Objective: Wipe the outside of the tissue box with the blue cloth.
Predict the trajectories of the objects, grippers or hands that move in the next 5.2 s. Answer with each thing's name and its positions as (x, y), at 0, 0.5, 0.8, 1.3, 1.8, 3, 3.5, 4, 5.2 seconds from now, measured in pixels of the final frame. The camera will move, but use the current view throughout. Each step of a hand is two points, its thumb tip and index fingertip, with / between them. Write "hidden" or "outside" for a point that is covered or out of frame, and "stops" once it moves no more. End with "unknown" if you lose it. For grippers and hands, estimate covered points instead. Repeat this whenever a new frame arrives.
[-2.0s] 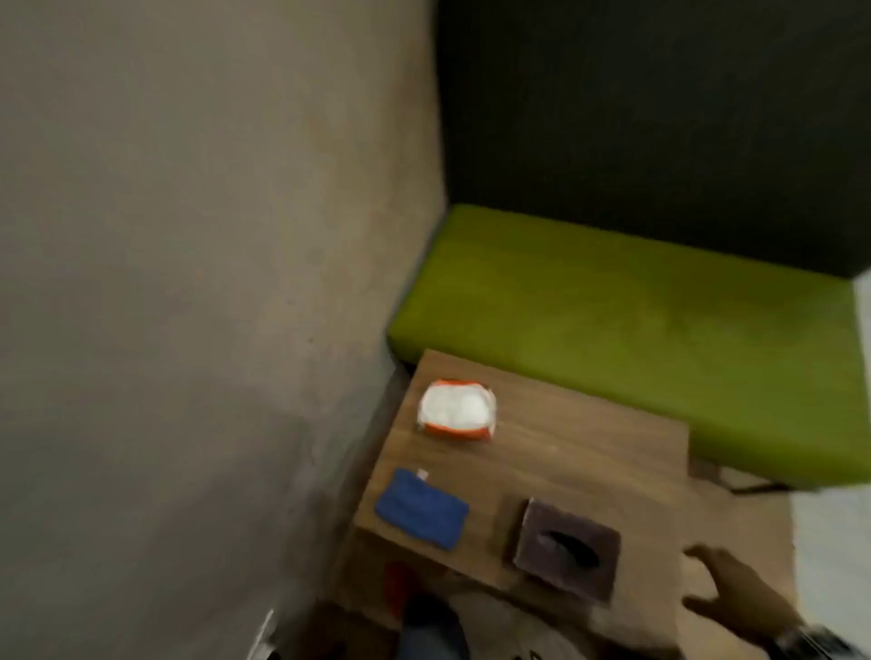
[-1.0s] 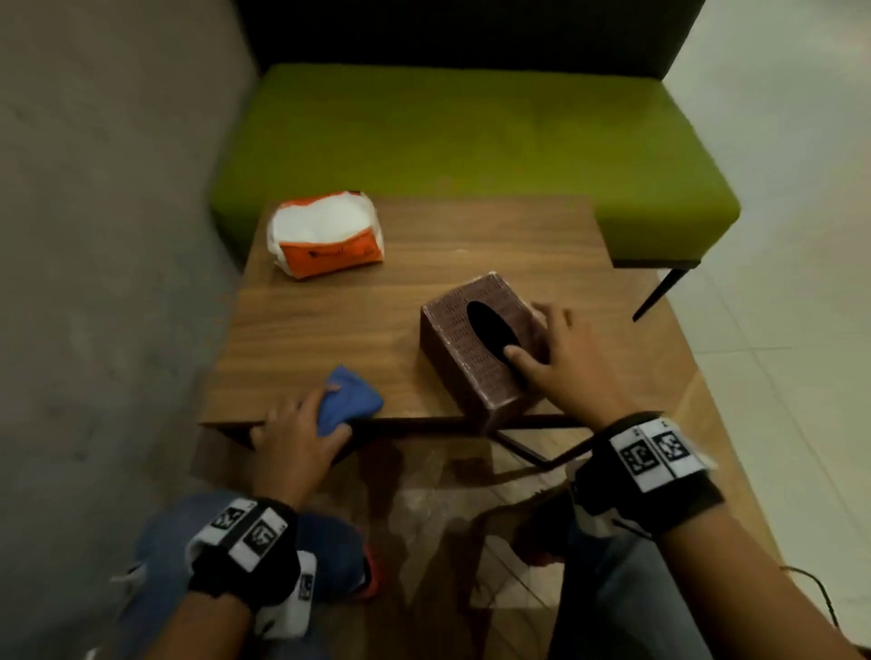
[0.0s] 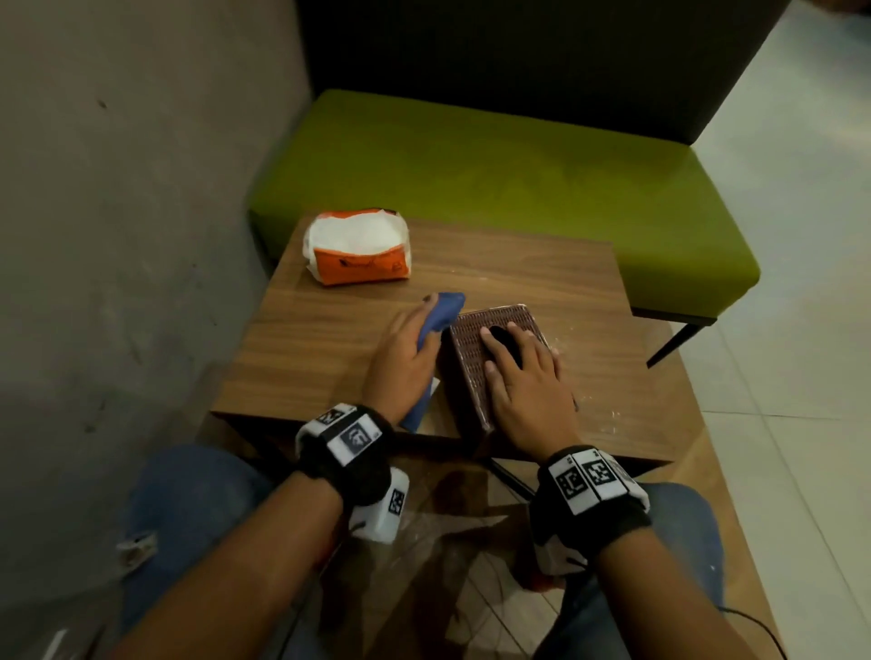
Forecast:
brown woven tissue box: (504, 370) (510, 373) (502, 369) (504, 370) (506, 384) (497, 383) (500, 381) (501, 381) (473, 382)
blue cloth: (431, 347) (456, 342) (467, 404) (477, 422) (452, 366) (436, 366) (445, 363) (442, 355) (417, 340)
left hand: (432, 332)/(433, 299) (449, 352)/(456, 317) (457, 429)/(472, 383) (496, 451)/(476, 404) (450, 382)/(457, 357) (434, 385)/(430, 351) (447, 391)/(451, 355) (451, 376)/(443, 340) (412, 363)/(410, 324)
right hand: (491, 364)/(484, 327) (490, 365)/(489, 330) (489, 363)/(488, 329) (492, 360)/(490, 324) (476, 394)/(484, 333) (477, 382)/(483, 330) (475, 378)/(484, 330) (471, 375)/(484, 329) (461, 403)/(477, 337)

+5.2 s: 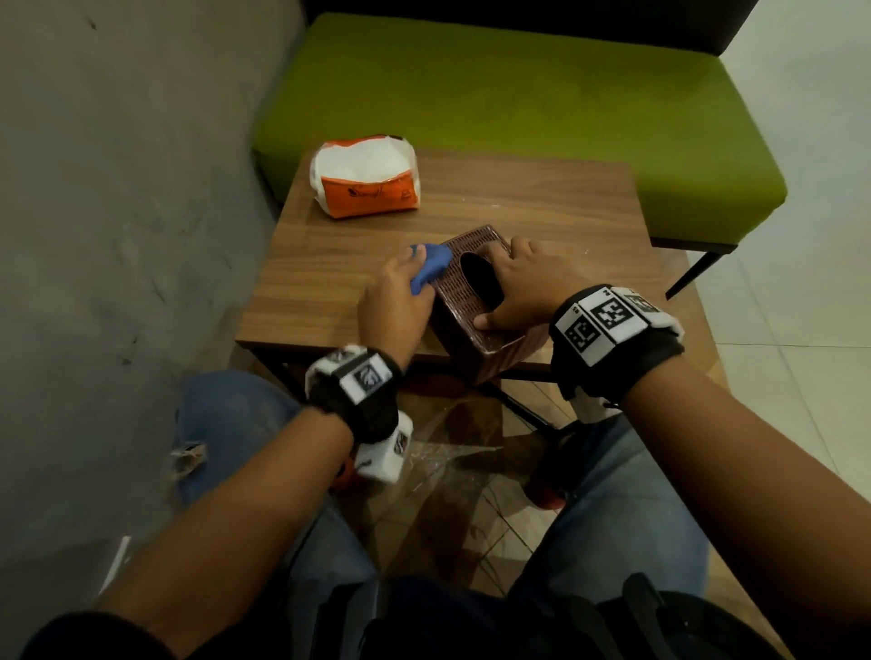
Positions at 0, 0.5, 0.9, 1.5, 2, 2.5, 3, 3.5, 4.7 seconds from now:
brown woven tissue box: (486, 297) (483, 296) (483, 291) (476, 291) (481, 288) (487, 290) (484, 289) (487, 290) (477, 280)
blue cloth: (429, 265) (433, 269) (438, 271) (450, 334) (416, 274) (433, 308) (480, 337) (433, 278) (480, 317)
left hand: (425, 284)/(421, 246) (427, 296)/(436, 255) (434, 301)/(441, 258) (469, 357)/(453, 315) (414, 294)/(421, 260) (440, 341)/(438, 288) (470, 380)/(495, 331) (439, 278)/(447, 245) (495, 347)/(483, 303)
right hand: (475, 319)/(489, 256) (474, 321)/(504, 275) (468, 310)/(498, 264) (471, 303)/(500, 268) (451, 292)/(458, 235) (472, 273)/(464, 237) (473, 276)/(462, 237) (465, 278)/(460, 238) (467, 335)/(537, 294)

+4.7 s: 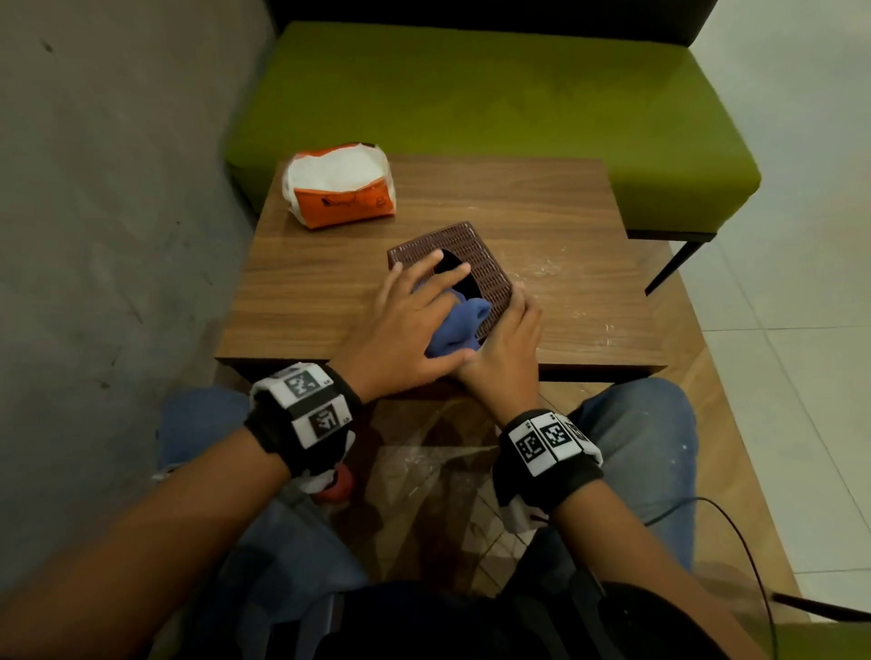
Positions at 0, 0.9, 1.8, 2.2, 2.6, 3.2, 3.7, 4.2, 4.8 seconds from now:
brown woven tissue box: (452, 284) (438, 285) (441, 280) (441, 282) (438, 285) (444, 291) (438, 284) (428, 290) (434, 302)
blue cloth: (456, 321) (453, 334) (499, 323) (497, 329) (466, 337) (398, 281) (415, 328) (430, 323) (384, 304)
left hand: (472, 351)/(459, 307) (453, 357)/(460, 314) (496, 332)/(499, 318) (490, 342)/(501, 318) (461, 353)/(472, 317) (412, 278)/(404, 263) (424, 321)/(425, 310) (420, 337)/(433, 301) (390, 308)/(391, 282)
right hand: (444, 340)/(514, 294) (446, 353)/(503, 275) (446, 353)/(506, 287) (455, 356)/(497, 292) (449, 354)/(508, 278) (443, 355)/(504, 278) (462, 252)/(494, 249) (462, 250)/(476, 244) (455, 252)/(464, 242)

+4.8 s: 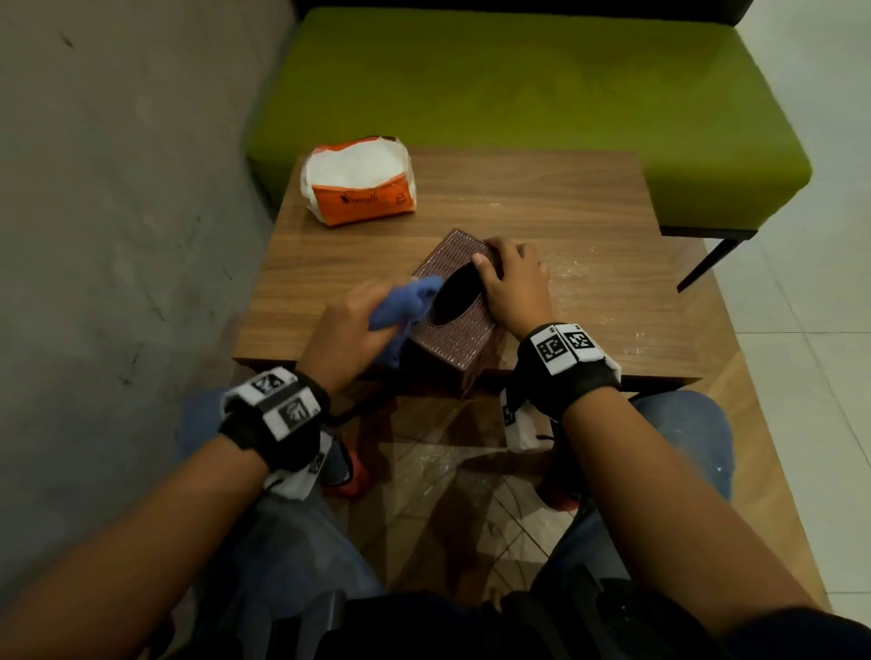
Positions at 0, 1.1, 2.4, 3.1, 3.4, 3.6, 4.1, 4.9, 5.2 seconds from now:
brown woven tissue box: (455, 306) (462, 297) (456, 319) (443, 310) (447, 314) (444, 315) (446, 325) (447, 313) (446, 313)
blue cloth: (403, 310) (417, 262) (454, 308) (460, 330) (423, 321) (429, 326) (407, 328) (415, 332) (423, 337)
left hand: (409, 315)/(410, 287) (416, 264)/(412, 259) (475, 293)/(458, 262) (501, 312)/(487, 298) (452, 319)/(454, 311) (464, 323)/(458, 315) (436, 332)/(438, 323) (460, 332)/(446, 323) (465, 334)/(451, 321)
right hand: (478, 255)/(487, 243) (445, 370)/(516, 283) (463, 363)/(494, 266) (461, 360)/(493, 265) (465, 364)/(494, 262) (462, 367)/(491, 265) (477, 373)/(477, 266) (442, 379)/(477, 277) (443, 382)/(471, 274)

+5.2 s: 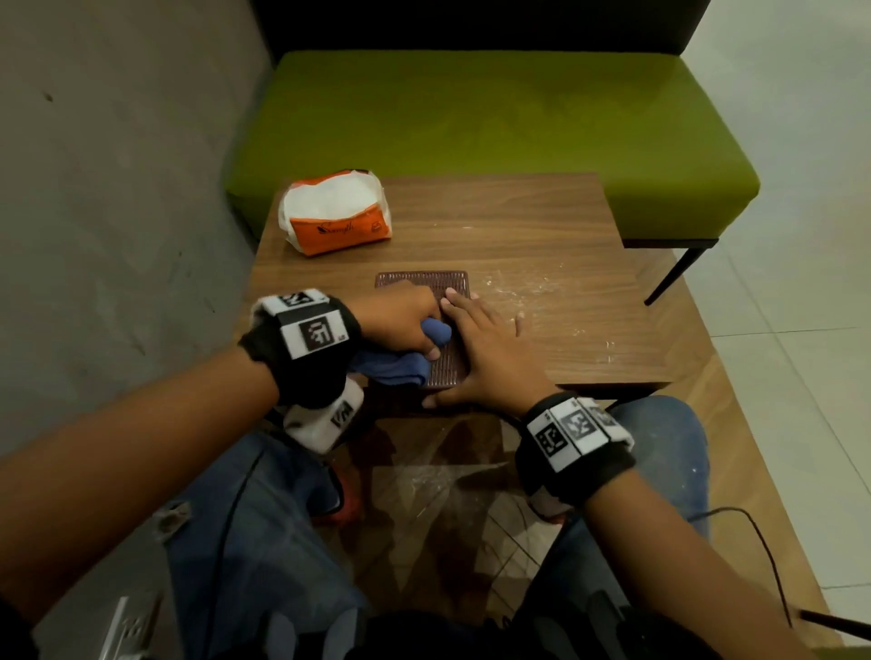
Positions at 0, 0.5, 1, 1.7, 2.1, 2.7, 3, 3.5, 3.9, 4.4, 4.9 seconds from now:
blue cloth: (400, 358) (395, 361) (414, 357) (412, 351) (385, 344) (383, 348) (396, 348) (397, 341) (372, 308) (364, 398) (358, 339)
left hand: (440, 353)/(427, 341) (433, 365)/(429, 352) (444, 350)/(439, 341) (448, 349)/(445, 339) (415, 352)/(411, 342) (407, 363)/(415, 351) (434, 351)/(423, 334) (438, 349)/(429, 331) (406, 280)/(398, 268) (379, 339)/(381, 344) (394, 375)/(373, 298)
right hand: (423, 400)/(444, 295) (426, 404)/(438, 295) (424, 402)/(438, 280) (444, 394)/(449, 293) (490, 364)/(442, 271) (486, 368)/(438, 279) (464, 329)/(454, 264) (451, 382)/(441, 288) (426, 368)/(450, 284) (437, 360)/(466, 353) (449, 373)/(494, 287)

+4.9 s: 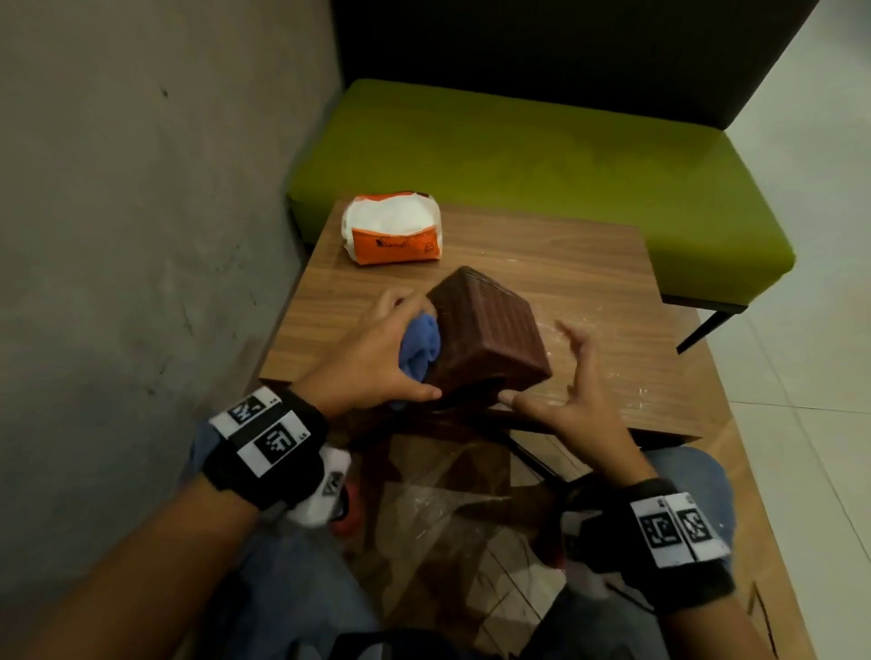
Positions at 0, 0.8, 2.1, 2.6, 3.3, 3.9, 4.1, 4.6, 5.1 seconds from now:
brown woven tissue box: (480, 336) (465, 335) (500, 343) (489, 346) (495, 350) (507, 359) (521, 343) (500, 344) (485, 343)
blue cloth: (418, 347) (517, 329) (446, 288) (419, 292) (494, 303) (433, 347) (378, 367) (360, 393) (387, 372)
left hand: (448, 387)/(438, 312) (538, 379)/(562, 322) (480, 292)/(466, 249) (440, 273)/(426, 258) (524, 330)/(524, 273) (453, 346)/(454, 304) (398, 332)/(402, 311) (436, 396)/(452, 294) (457, 378)/(468, 263)
right hand: (501, 392)/(550, 318) (482, 395)/(525, 324) (488, 397)/(547, 312) (484, 399)/(546, 318) (488, 408)/(542, 318) (514, 423)/(562, 325) (532, 421)/(590, 325) (528, 421)/(567, 310) (476, 407)/(532, 309)

